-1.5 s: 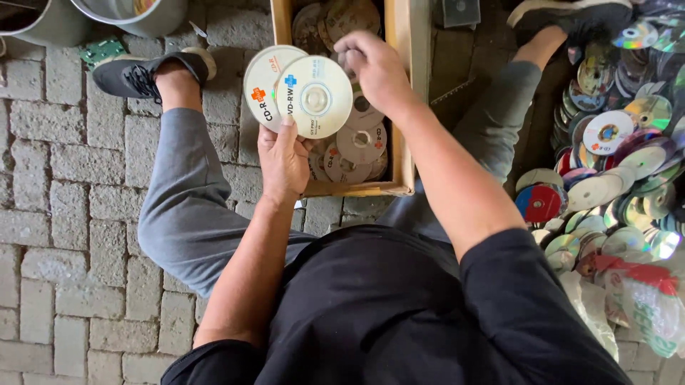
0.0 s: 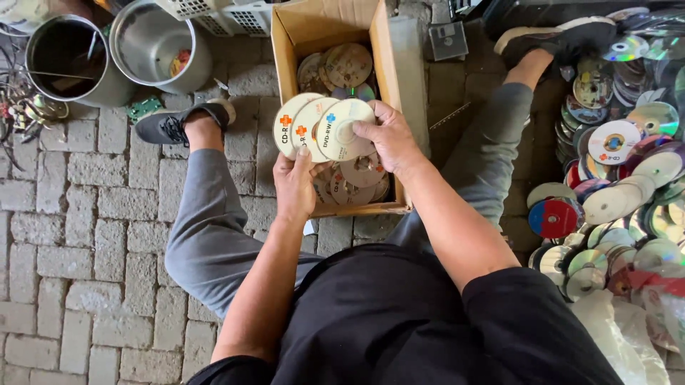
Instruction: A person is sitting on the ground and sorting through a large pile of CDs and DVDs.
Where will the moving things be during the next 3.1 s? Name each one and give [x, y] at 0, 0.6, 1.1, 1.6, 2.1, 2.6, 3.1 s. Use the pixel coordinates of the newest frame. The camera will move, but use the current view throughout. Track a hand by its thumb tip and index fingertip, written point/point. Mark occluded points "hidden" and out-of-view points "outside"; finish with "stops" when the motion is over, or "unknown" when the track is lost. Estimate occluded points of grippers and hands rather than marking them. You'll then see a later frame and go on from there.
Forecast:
bunch of white CDs and DVDs: [325, 127] [332, 127] [334, 130] [328, 120] [317, 135] [349, 158] [331, 141]
left hand: [304, 147]/[305, 140] [310, 145]/[313, 142] [307, 145]/[317, 147] [286, 147]/[301, 133] [309, 149]/[300, 126] [337, 164]/[328, 132] [318, 153]/[305, 127]
right hand: [351, 127]/[358, 113] [353, 126]/[359, 109] [351, 129]/[356, 113] [358, 125]/[363, 107] [343, 155]/[345, 149] [371, 128]/[370, 131] [344, 152]/[347, 149]

